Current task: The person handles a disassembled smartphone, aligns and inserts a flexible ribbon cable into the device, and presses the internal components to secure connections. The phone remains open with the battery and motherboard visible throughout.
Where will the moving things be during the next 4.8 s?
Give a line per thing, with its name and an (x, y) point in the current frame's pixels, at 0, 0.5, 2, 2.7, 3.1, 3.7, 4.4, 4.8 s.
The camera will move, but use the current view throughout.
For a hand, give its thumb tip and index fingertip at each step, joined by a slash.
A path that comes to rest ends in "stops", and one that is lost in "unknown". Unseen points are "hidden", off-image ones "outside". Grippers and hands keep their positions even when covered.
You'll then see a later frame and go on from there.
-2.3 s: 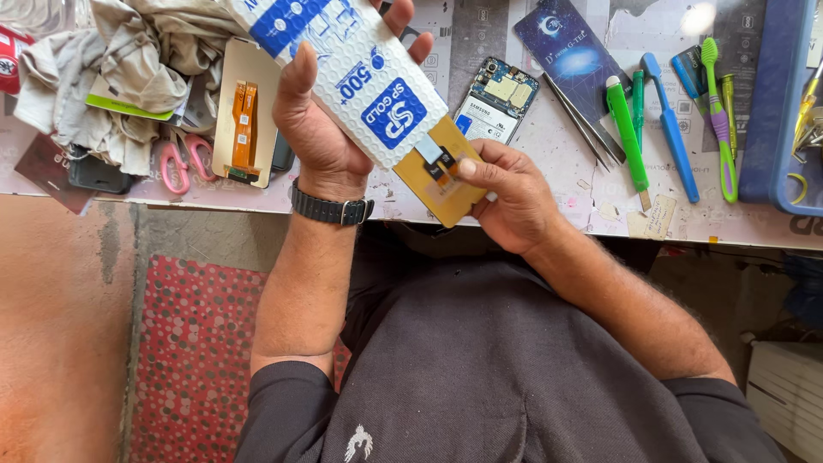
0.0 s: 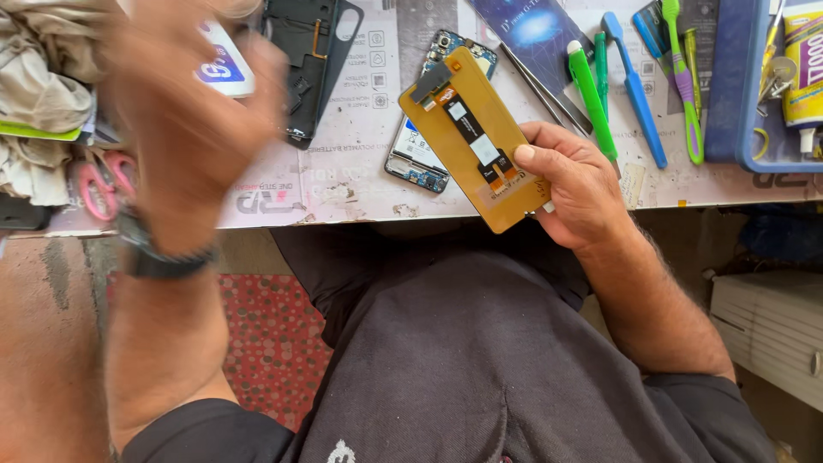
replacement phone screen with gold back and ribbon cable: (480, 139) (472, 154) (622, 126) (552, 126) (532, 119) (580, 118) (573, 116) (570, 120)
open smartphone body with battery and motherboard: (431, 122) (431, 122) (439, 94) (433, 94) (359, 92) (310, 76) (313, 82) (323, 82)
left hand: (260, 59)/(243, 4) (417, 104)/(413, 35) (449, 131)/(399, 52) (420, 90)/(446, 62) (371, 96)/(432, 59) (344, 130)/(382, 44) (373, 150)/(386, 39) (374, 152)/(391, 43)
right hand: (525, 148)/(504, 139) (516, 165)/(486, 145) (605, 191)/(609, 79) (533, 178)/(524, 83) (508, 180)/(511, 87) (540, 199)/(566, 87) (529, 197)/(567, 79) (529, 204)/(566, 78)

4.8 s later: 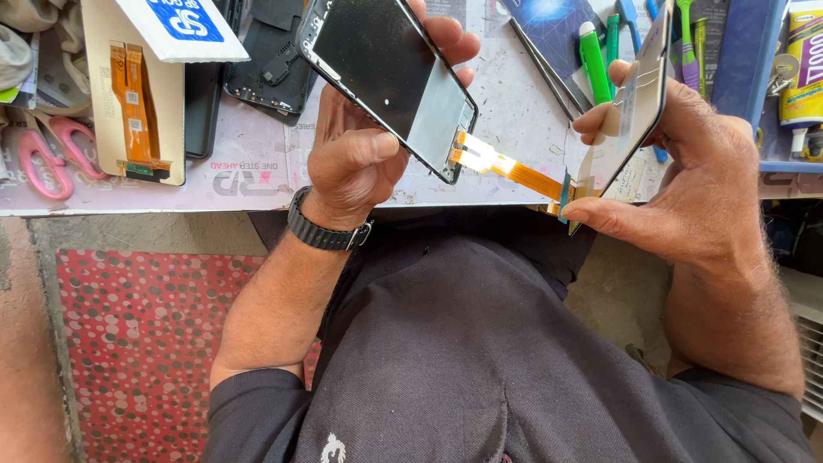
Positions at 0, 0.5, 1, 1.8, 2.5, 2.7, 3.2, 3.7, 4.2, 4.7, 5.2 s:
replacement phone screen with gold back and ribbon cable: (621, 116) (616, 120) (621, 117) (578, 118) (530, 109) (522, 102) (510, 104) (508, 103) (500, 104) (480, 73) (481, 89)
open smartphone body with battery and motherboard: (388, 75) (398, 79) (421, 90) (450, 105) (438, 112) (432, 109) (430, 113) (448, 112) (451, 101) (452, 77) (454, 81)
left hand: (394, 142)/(417, 9) (406, 149)/(425, 16) (428, 163)/(446, 36) (464, 177)/(461, 46) (453, 184)/(455, 60) (443, 187)/(445, 67) (443, 187)/(437, 67) (460, 180)/(467, 77) (462, 165)/(461, 62) (466, 158)/(471, 16) (479, 177)/(486, 19)
right hand: (562, 208)/(622, 66) (562, 209)/(621, 66) (566, 206)/(625, 57) (535, 192)/(589, 41) (501, 188)/(547, 40) (503, 187)/(542, 31) (487, 189)/(526, 25) (487, 183)/(521, 43) (481, 186)/(517, 42) (463, 170)/(506, 21) (461, 192)/(502, 43)

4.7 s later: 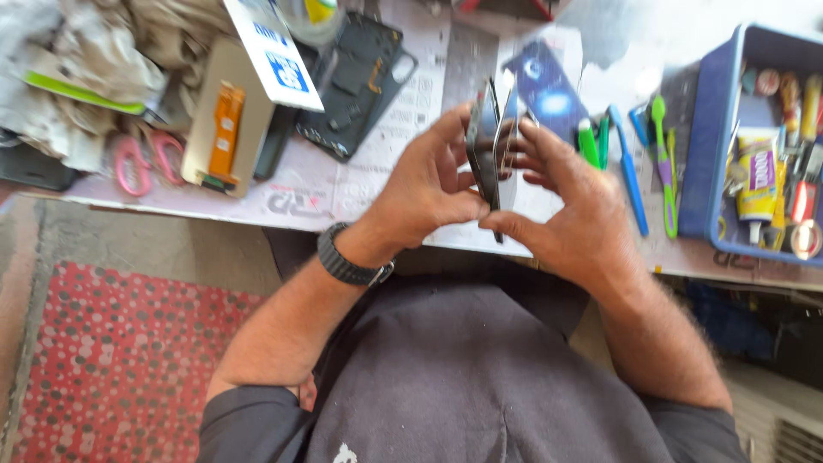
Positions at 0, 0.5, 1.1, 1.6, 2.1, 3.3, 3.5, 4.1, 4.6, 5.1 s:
replacement phone screen with gold back and ribbon cable: (503, 148) (504, 158) (486, 138) (477, 151) (478, 150) (515, 198) (516, 198) (519, 198) (514, 186) (505, 163)
open smartphone body with battery and motherboard: (481, 148) (485, 150) (460, 160) hidden hidden (517, 186) (518, 187) (522, 178) (517, 164) (494, 127)
left hand: (485, 209)/(500, 109) (497, 222)/(512, 112) (470, 193)/(485, 116) (460, 150)/(469, 121) (466, 154)/(474, 123) (501, 216)/(532, 185) (508, 219)/(534, 187) (516, 206)/(523, 181) (511, 195)/(518, 169) (503, 162)/(507, 141)
right hand: (481, 218)/(526, 116) (478, 235)/(523, 129) (491, 227)/(519, 126) (543, 211)/(556, 133) (529, 217)/(530, 161) (518, 208)/(543, 168) (520, 204)/(540, 176) (527, 196)/(546, 159) (528, 178)/(545, 147) (476, 212)/(547, 156)

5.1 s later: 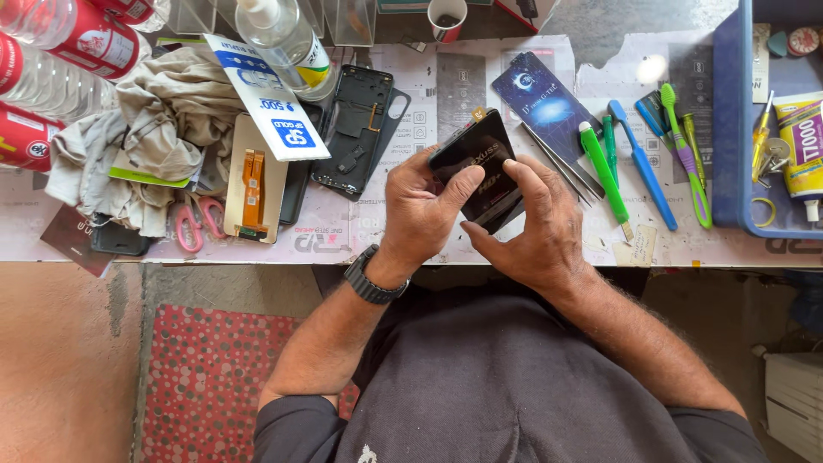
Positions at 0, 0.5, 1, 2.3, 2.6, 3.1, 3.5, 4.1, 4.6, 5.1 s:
replacement phone screen with gold back and ribbon cable: (480, 174) (466, 190) (457, 209) (487, 208) (489, 206) (488, 208) (489, 212) (494, 212) (487, 213) (502, 204)
open smartphone body with battery and motherboard: (463, 144) (442, 161) (463, 187) (487, 203) (489, 202) (488, 204) (489, 208) (495, 208) (488, 209) (503, 199)
left hand: (475, 173)/(477, 154) (470, 186)/(470, 165) (455, 206)/(466, 181) (490, 220)/(485, 189) (491, 218)/(483, 191) (494, 220)/(484, 190) (496, 223)/(490, 198) (495, 219)/(491, 206) (498, 225)/(493, 197) (504, 213)/(500, 193)
right hand: (468, 221)/(511, 161) (466, 224)/(508, 174) (486, 221)/(498, 207) (504, 216)/(516, 189) (503, 214)/(514, 187) (503, 215)/(516, 190) (502, 218)/(516, 193) (502, 220)/(515, 195) (503, 221)/(517, 195) (502, 215)/(517, 188)

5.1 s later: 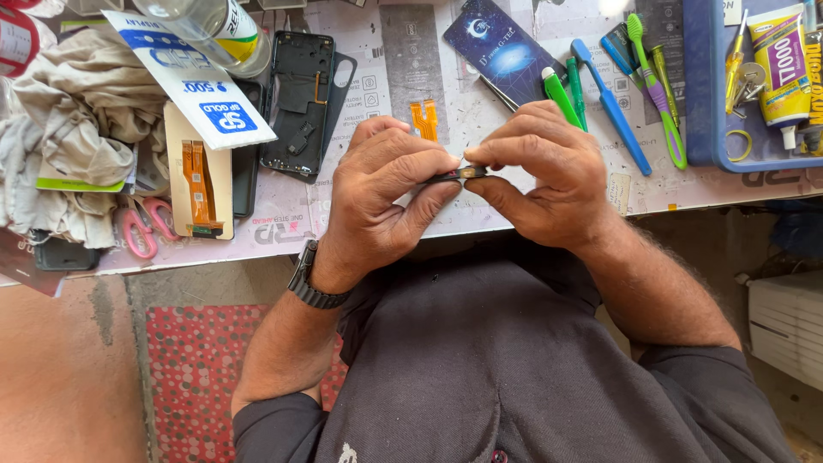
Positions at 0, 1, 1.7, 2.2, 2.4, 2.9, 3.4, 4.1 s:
replacement phone screen with gold back and ribbon cable: (460, 176) (422, 171) (421, 183) (416, 197) (406, 209) (434, 217) (430, 219) (391, 135)
open smartphone body with battery and motherboard: (460, 171) (428, 150) (428, 160) (386, 179) (395, 204) (430, 211) (424, 210) (387, 146)
left hand: (463, 187)/(454, 166) (353, 132)/(347, 115) (365, 154)/(362, 126) (410, 212)/(418, 134) (425, 213)/(428, 149) (448, 217)/(468, 166) (446, 236)/(460, 155) (365, 114)/(385, 91)
right hand: (463, 188)/(475, 156) (465, 203)/(467, 191) (470, 199)/(467, 189) (466, 196)/(456, 194) (459, 199)/(456, 167) (459, 207)/(447, 173) (456, 201)/(448, 181) (451, 208)/(433, 147)

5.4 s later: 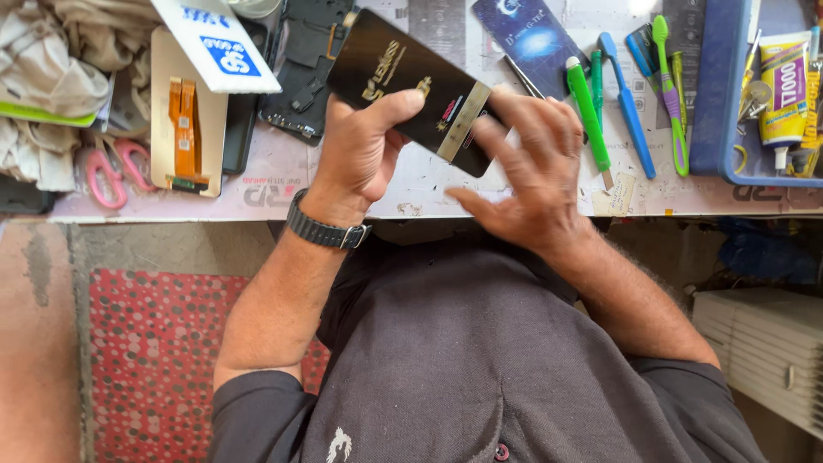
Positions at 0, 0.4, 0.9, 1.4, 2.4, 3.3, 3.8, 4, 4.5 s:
replacement phone screen with gold back and ribbon cable: (414, 93) (423, 127) (439, 147) (460, 179) (482, 182) (483, 176) (487, 174) stops
open smartphone body with battery and motherboard: hidden (433, 108) (443, 138) (461, 172) (483, 174) (484, 168) (488, 166) stops
left hand: (415, 97)/(408, 66) (416, 137)/(411, 94) (444, 164)/(443, 136) (479, 181)/(496, 160) (493, 179)/(511, 161) (495, 174)/(506, 163) (500, 176)/(510, 163) stops
right hand: (455, 182)/(487, 127) (494, 185)/(508, 172) (482, 177)/(505, 157) (483, 181)/(499, 158) (497, 197)/(520, 166) (506, 199)/(522, 163) (510, 192)/(531, 159) (510, 188)/(531, 159) (508, 183)/(539, 158)

